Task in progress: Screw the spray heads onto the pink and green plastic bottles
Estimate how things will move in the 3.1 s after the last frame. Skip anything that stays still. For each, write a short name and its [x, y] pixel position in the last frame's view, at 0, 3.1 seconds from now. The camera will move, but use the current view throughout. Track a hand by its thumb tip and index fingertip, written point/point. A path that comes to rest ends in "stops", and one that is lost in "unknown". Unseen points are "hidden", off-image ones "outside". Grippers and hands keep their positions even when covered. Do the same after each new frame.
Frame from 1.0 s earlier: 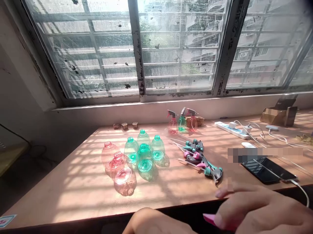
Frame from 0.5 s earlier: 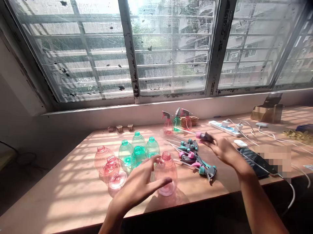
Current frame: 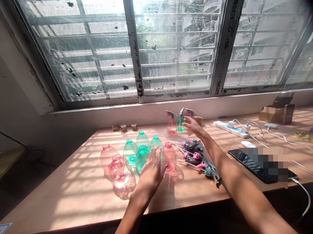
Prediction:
pink plastic bottle: [169, 159] [174, 164]
pink plastic bottle: [172, 127] [137, 176]
left hand: [164, 164]/[163, 149] [136, 186]/[122, 164]
right hand: [180, 124]/[180, 120] [195, 124]/[197, 121]

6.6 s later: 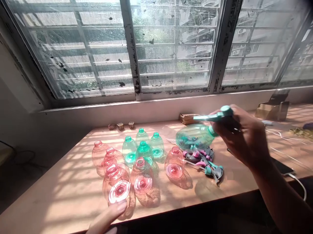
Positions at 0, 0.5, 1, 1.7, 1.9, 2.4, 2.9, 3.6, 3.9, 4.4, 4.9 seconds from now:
green plastic bottle: [195, 138] [192, 169] [188, 209] [169, 160] [166, 161] [158, 161] [158, 161] [158, 161] [158, 161] [166, 164] [174, 170]
teal and grey spray head: [223, 116] [232, 134] [239, 149] [206, 157] [201, 149] [205, 149] [205, 149] [205, 149] [205, 149] [205, 149] [205, 155]
pink plastic bottle: [175, 163] [175, 163] [175, 163] [159, 146] [160, 146] [164, 147] stops
green plastic bottle: [157, 145] [157, 145] [157, 145] [152, 135] stops
pile of spray heads: [202, 160] [202, 160] [202, 160] [196, 153] [192, 147] [194, 143] stops

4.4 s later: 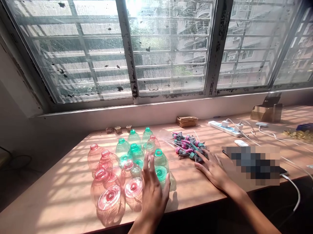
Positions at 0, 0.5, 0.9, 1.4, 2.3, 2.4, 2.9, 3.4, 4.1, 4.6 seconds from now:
green plastic bottle: [160, 166] [169, 172] [166, 172] [173, 178] [171, 177] [174, 180] [170, 179] [172, 180] [173, 176] [172, 179]
teal and grey spray head: [199, 152] [199, 157] [200, 157] [203, 157] [216, 160] [209, 166] [201, 168] [204, 174] [201, 169] [203, 172]
left hand: [164, 173]/[152, 156] [166, 186]/[157, 165] [162, 183]/[154, 164] [164, 186]/[154, 165] [166, 192]/[161, 167] [168, 195]/[163, 168] [166, 195]/[155, 164] [171, 197]/[157, 164] [168, 190]/[158, 164] [168, 188]/[159, 165]
right hand: [197, 163]/[196, 152] [199, 164]/[198, 154] [203, 161]/[200, 155] [201, 161]/[200, 153] [215, 154]/[210, 157] [207, 162]/[202, 163] [190, 177]/[189, 174] [191, 182]/[191, 177] [193, 174]/[191, 172] [192, 180]/[191, 176]

